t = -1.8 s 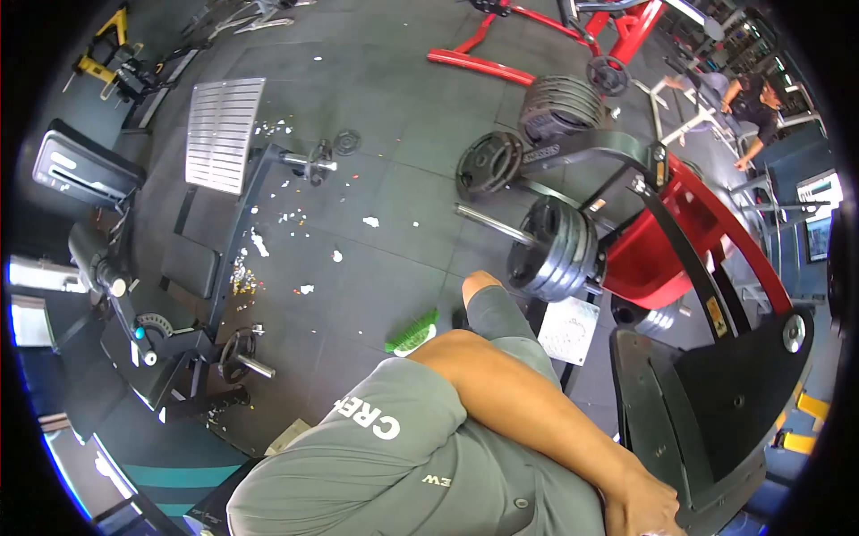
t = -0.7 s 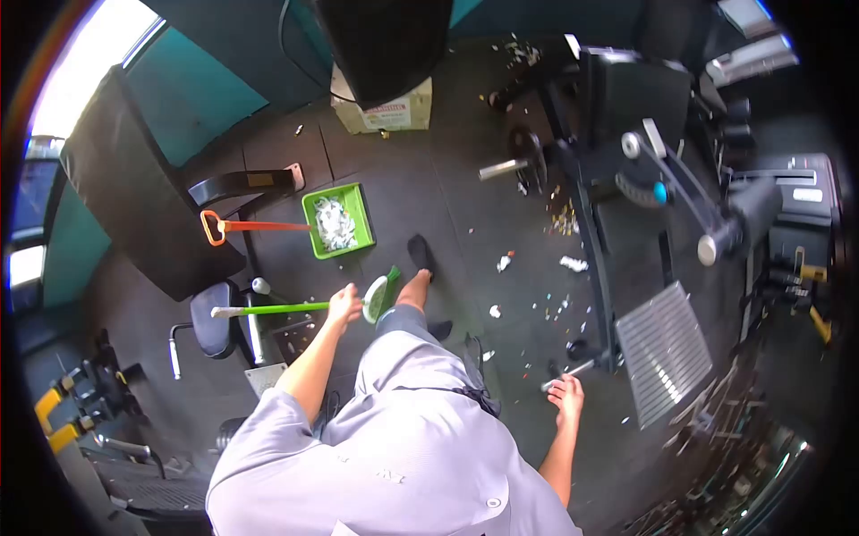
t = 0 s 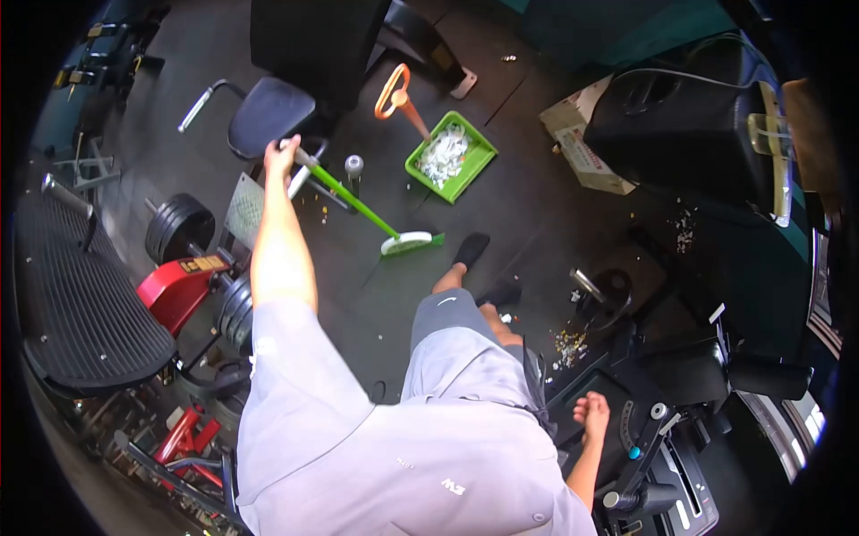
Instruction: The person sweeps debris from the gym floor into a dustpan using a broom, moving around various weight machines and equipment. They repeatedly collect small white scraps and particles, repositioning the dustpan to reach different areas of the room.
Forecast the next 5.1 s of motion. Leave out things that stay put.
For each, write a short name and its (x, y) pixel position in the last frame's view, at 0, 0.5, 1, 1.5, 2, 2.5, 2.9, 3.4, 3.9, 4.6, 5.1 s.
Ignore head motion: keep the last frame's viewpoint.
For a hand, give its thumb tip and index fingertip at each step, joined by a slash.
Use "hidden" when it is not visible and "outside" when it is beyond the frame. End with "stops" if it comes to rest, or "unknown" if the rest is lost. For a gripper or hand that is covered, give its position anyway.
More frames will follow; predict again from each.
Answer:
green broom: (354, 202) (395, 302) (518, 401) (530, 306) (539, 156) (542, 67) (569, 73) (526, 152) (493, 188) (582, 243) (600, 235)
green dustpan with orange handle: (446, 154) (446, 154) (446, 154) (446, 154) (446, 154) (480, 82) (484, 77) (454, 102) (437, 124) (501, 153) (552, 171)
left hand: (296, 137)/(278, 140) (431, 312)/(421, 302) (518, 474)/(534, 471) (484, 359)/(493, 326) (387, 93)/(359, 69) (418, 78)/(416, 89) (400, 66)/(403, 81) (387, 61)/(393, 79) (378, 67)/(386, 84) (390, 74)/(397, 93) (484, 75)/(481, 96)
right hand: (593, 395)/(588, 395) (523, 364)/(516, 360) (527, 391)/(513, 391) (519, 382)/(521, 382) (545, 272)/(556, 271) (558, 105)/(557, 113) (594, 126)/(590, 132) (553, 229)/(546, 230) (480, 263)/(484, 265) (570, 312)/(565, 309) (585, 289)/(579, 293)

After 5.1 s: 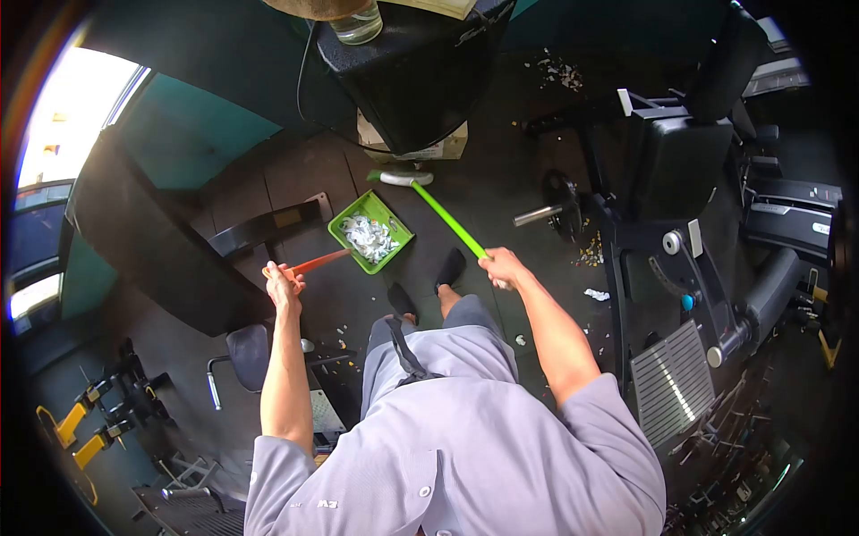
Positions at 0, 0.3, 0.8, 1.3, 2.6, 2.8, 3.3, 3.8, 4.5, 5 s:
green broom: (446, 217) (486, 233) (445, 230) (447, 228) (409, 284) (435, 302) (395, 237) (383, 273) (464, 358) (488, 421)
green dustpan with orange handle: (368, 234) (367, 230) (368, 212) (362, 209) (358, 213) (359, 217) (355, 220) (355, 220) (414, 228) (460, 276)
left hand: (268, 262)/(284, 265) (260, 245)/(277, 250) (262, 207)/(279, 213) (249, 202)/(266, 208) (227, 259)/(234, 259) (203, 293)/(212, 293) (254, 222)/(272, 233) (243, 241)/(254, 243) (257, 264)/(266, 271) (430, 300)/(426, 304)
right hand: (481, 261)/(484, 266) (539, 296)/(536, 290) (451, 276)/(456, 281) (447, 274)/(443, 282) (431, 367)/(433, 358) (446, 385)/(443, 383) (403, 279)/(400, 289) (412, 347)/(412, 339) (428, 423)/(430, 422) (433, 449)/(433, 449)

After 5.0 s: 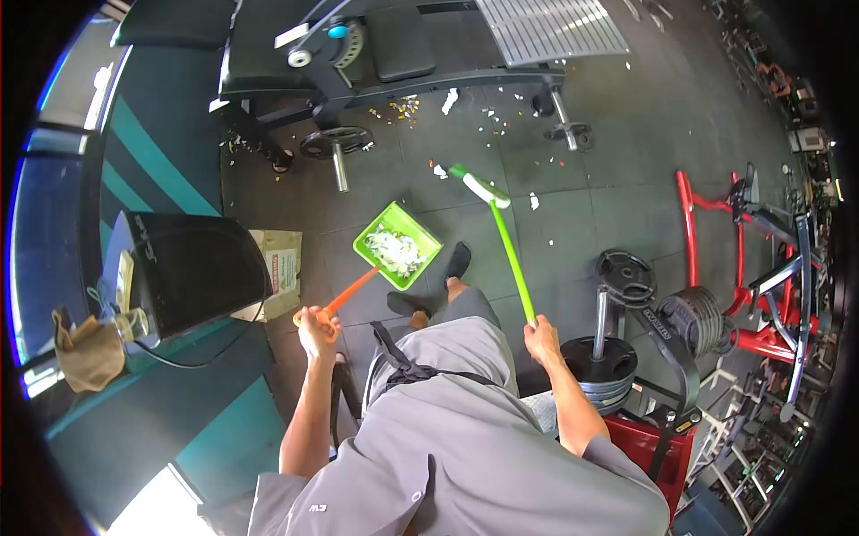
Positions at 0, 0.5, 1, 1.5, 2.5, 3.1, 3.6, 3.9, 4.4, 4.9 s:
green broom: (510, 252) (513, 156) (482, 202) (490, 193) (458, 191) (443, 187) (390, 277) (440, 287) (389, 307) (473, 315)
green dustpan with orange handle: (393, 248) (433, 194) (423, 181) (415, 191) (363, 223) (347, 236) (320, 258) (319, 259) (343, 263) (384, 246)
left hand: (303, 308)/(316, 309) (344, 210)/(357, 218) (356, 187)/(368, 197) (348, 207)/(360, 216) (296, 244)/(311, 249) (293, 232)/(310, 241) (279, 248)/(293, 252) (274, 250)/(286, 258) (276, 244)/(288, 252) (251, 285)/(266, 288)
right hand: (528, 326)/(534, 324) (532, 210)/(535, 214) (529, 253)/(526, 253) (516, 248)/(518, 248) (506, 224)/(505, 222) (476, 238)/(479, 234) (437, 349)/(445, 332) (457, 367)/(463, 356) (404, 369)/(407, 368) (455, 394)/(459, 393)

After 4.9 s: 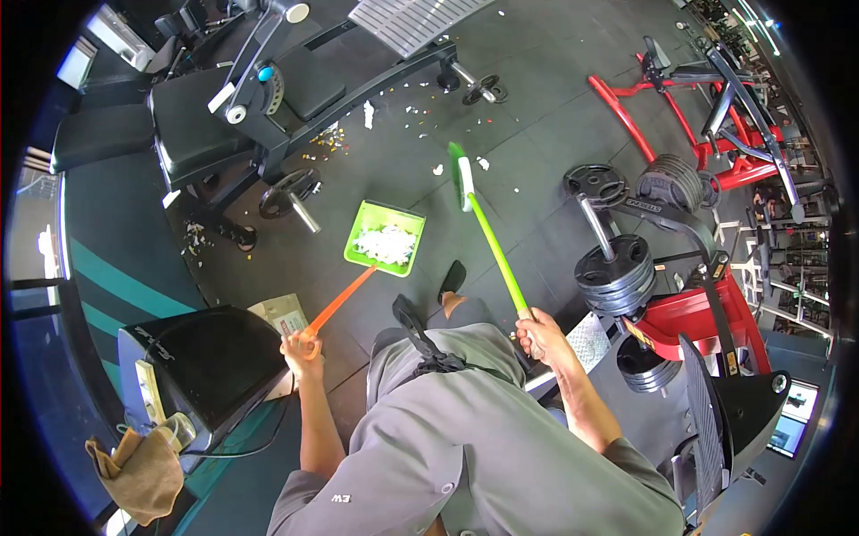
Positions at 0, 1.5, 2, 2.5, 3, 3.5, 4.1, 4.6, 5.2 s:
green broom: (494, 247) (514, 123) (482, 170) (506, 141) (556, 168) (583, 190) (573, 194) (545, 196) (552, 207)
green dustpan with orange handle: (384, 241) (445, 140) (437, 144) (440, 145) (470, 145) (512, 143) (508, 142) (495, 138) (482, 142)
left hand: (279, 337)/(294, 334) (379, 124)/(389, 136) (378, 133)/(388, 145) (375, 137)/(383, 147) (377, 128)/(386, 143) (457, 105)/(459, 122) (462, 100)/(463, 118) (464, 98)/(463, 116) (454, 100)/(455, 118)
right hand: (518, 323)/(522, 321) (557, 168)/(556, 168) (526, 208)/(524, 207) (545, 181)/(543, 182) (596, 224)/(587, 219) (579, 227)/(579, 227) (575, 239)/(575, 240) (564, 256)/(564, 257) (557, 271)/(556, 271)

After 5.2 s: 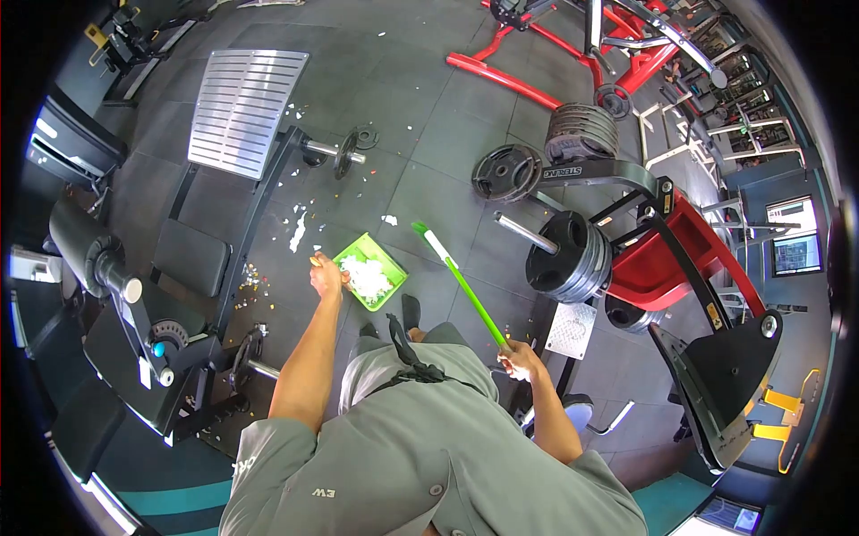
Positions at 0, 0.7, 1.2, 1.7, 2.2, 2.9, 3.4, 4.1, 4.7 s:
green broom: (468, 292) (454, 303) (502, 280) (503, 232) (506, 244) (525, 251) (532, 246) (517, 280) (502, 348)
green dustpan with orange handle: (368, 273) (369, 275) (405, 250) (418, 232) (414, 234) (415, 240) (422, 235) (414, 247) (418, 293)
left hand: (317, 251)/(330, 262) (312, 260)/(325, 270) (314, 263)/(325, 272) (335, 251)/(339, 259) (330, 250)/(338, 261) (334, 253)/(344, 264) (339, 254)/(343, 264) (316, 262)/(328, 272) (342, 270)/(349, 282)
right hand: (500, 355)/(499, 354) (474, 367)/(473, 368) (469, 331)/(472, 335) (462, 245)/(465, 250) (471, 275)/(476, 278) (498, 291)/(501, 293) (509, 295)/(509, 298) (505, 330)/(506, 334) (472, 405)/(471, 409)

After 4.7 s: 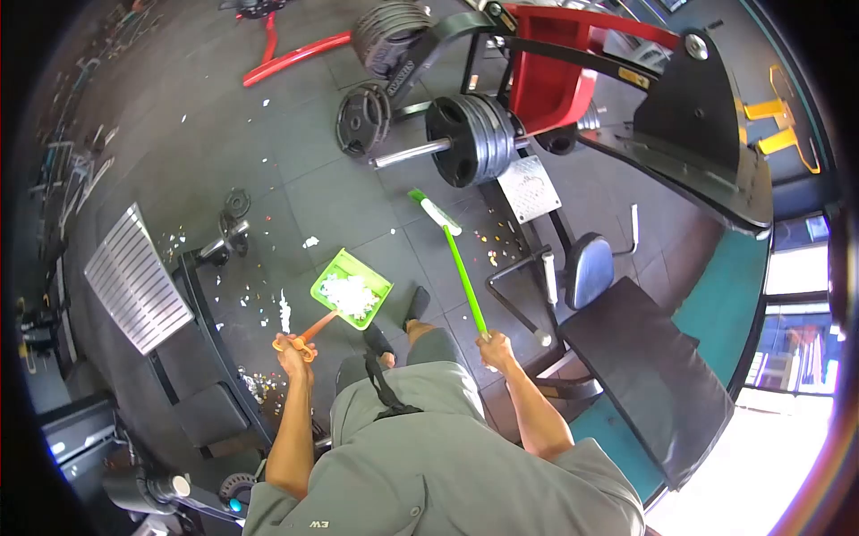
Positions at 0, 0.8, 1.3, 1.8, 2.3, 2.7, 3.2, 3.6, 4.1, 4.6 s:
green broom: (460, 269) (492, 268) (490, 262) (493, 270) (500, 278) (485, 277) (490, 274) (503, 246) (510, 232) (506, 227)
green dustpan with orange handle: (349, 292) (385, 265) (381, 262) (381, 262) (387, 265) (392, 267) (396, 264) (402, 263) (400, 261) (394, 261)
left hand: (278, 333)/(293, 336) (313, 289)/(325, 296) (311, 288)/(323, 296) (310, 288)/(324, 296) (313, 288)/(326, 297) (313, 291)/(326, 297) (314, 289)/(328, 297) (315, 289)/(328, 297) (319, 286)/(330, 296) (319, 280)/(331, 290)
right hand: (479, 338)/(483, 341) (488, 323)/(490, 328) (474, 303)/(474, 309) (474, 310)/(477, 314) (480, 322)/(484, 325) (481, 336)/(486, 335) (483, 333)/(484, 336) (502, 290)/(504, 296) (516, 275)/(518, 280) (526, 275)/(527, 277)

